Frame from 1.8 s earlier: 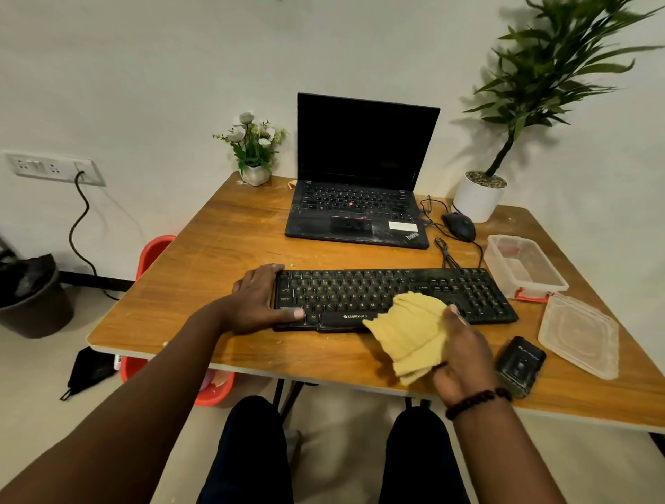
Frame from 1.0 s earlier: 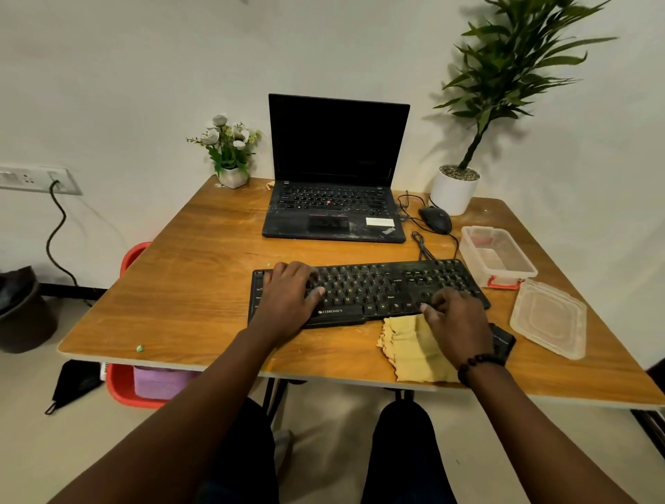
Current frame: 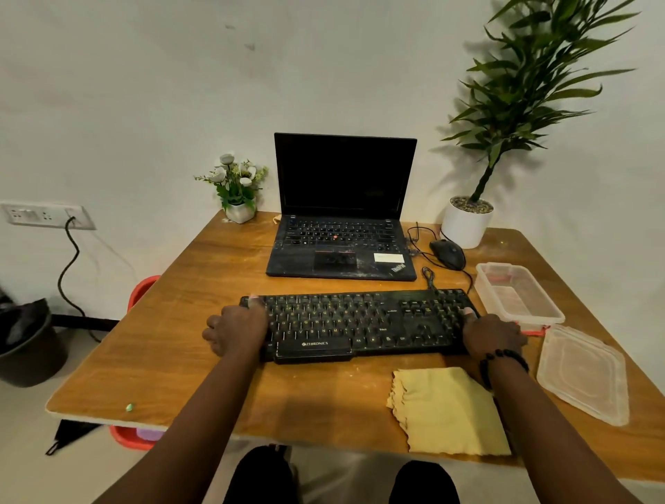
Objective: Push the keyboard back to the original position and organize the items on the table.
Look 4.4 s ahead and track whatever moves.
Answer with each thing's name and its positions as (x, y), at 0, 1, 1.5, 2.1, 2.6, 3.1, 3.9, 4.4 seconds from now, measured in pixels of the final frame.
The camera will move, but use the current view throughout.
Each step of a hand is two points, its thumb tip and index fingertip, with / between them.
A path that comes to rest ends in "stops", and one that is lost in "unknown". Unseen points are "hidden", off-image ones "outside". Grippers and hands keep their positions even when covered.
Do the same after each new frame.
black external keyboard: (359, 323) (345, 254) stops
yellow cloth: (449, 410) (449, 410) (449, 410) (434, 386) (426, 367) (444, 360) (556, 251) (506, 284)
left hand: (250, 295)/(232, 318) (264, 232)/(260, 252) (375, 317)/(371, 308) (419, 358)/(413, 351) (424, 314)/(416, 304) (452, 305)/(446, 299) (507, 304)/(494, 303) (503, 302)/(494, 302)
right hand: (470, 309)/(490, 329) (434, 254)/(442, 266) (431, 365)/(439, 358) (429, 356)/(425, 353) (474, 356)/(436, 342) (505, 370)/(453, 333) (550, 268)/(546, 245) (509, 310)/(493, 316)

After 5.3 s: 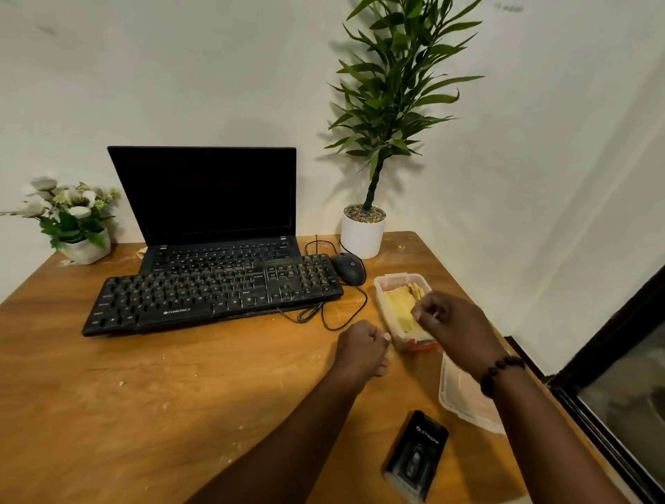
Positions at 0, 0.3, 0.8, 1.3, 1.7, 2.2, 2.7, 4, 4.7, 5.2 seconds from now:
small black case: (417, 454) (410, 458) (405, 431) (410, 394) (421, 300) (404, 306) (412, 302) stops
clear plastic lid: (465, 397) (465, 397) (465, 397) (465, 397) (465, 397) (465, 397) (486, 378) (425, 294) (413, 300) (416, 300)
left hand: (385, 332)/(382, 339) (394, 396)/(386, 403) (406, 411)/(399, 423) (404, 378)/(398, 390) (403, 309)/(404, 312) (399, 338)/(389, 305) (406, 364)/(407, 361) (404, 288)/(389, 276) (395, 299)/(379, 291) (422, 364)/(427, 321)
right hand: (419, 312)/(415, 317) (414, 427)/(430, 425) (398, 447)/(399, 417) (404, 404)/(409, 388) (410, 316)/(435, 286) (403, 318)/(410, 306) (433, 378)/(463, 369) (459, 290)/(457, 286) (444, 292)/(444, 307) (457, 322)/(443, 341)

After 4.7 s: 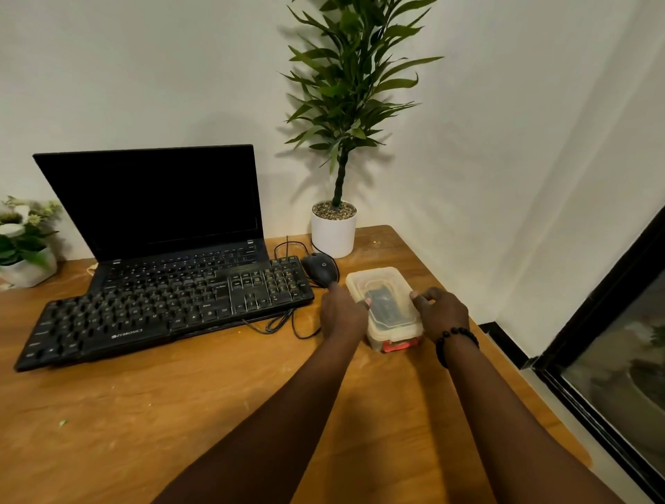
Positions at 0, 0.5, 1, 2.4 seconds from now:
left hand: (368, 300)/(352, 291) (398, 367)/(401, 321) (404, 324)/(404, 317) (363, 268)/(373, 261)
right hand: (418, 289)/(419, 304) (432, 319)/(419, 340) (417, 329)/(428, 332) (386, 314)/(381, 306)

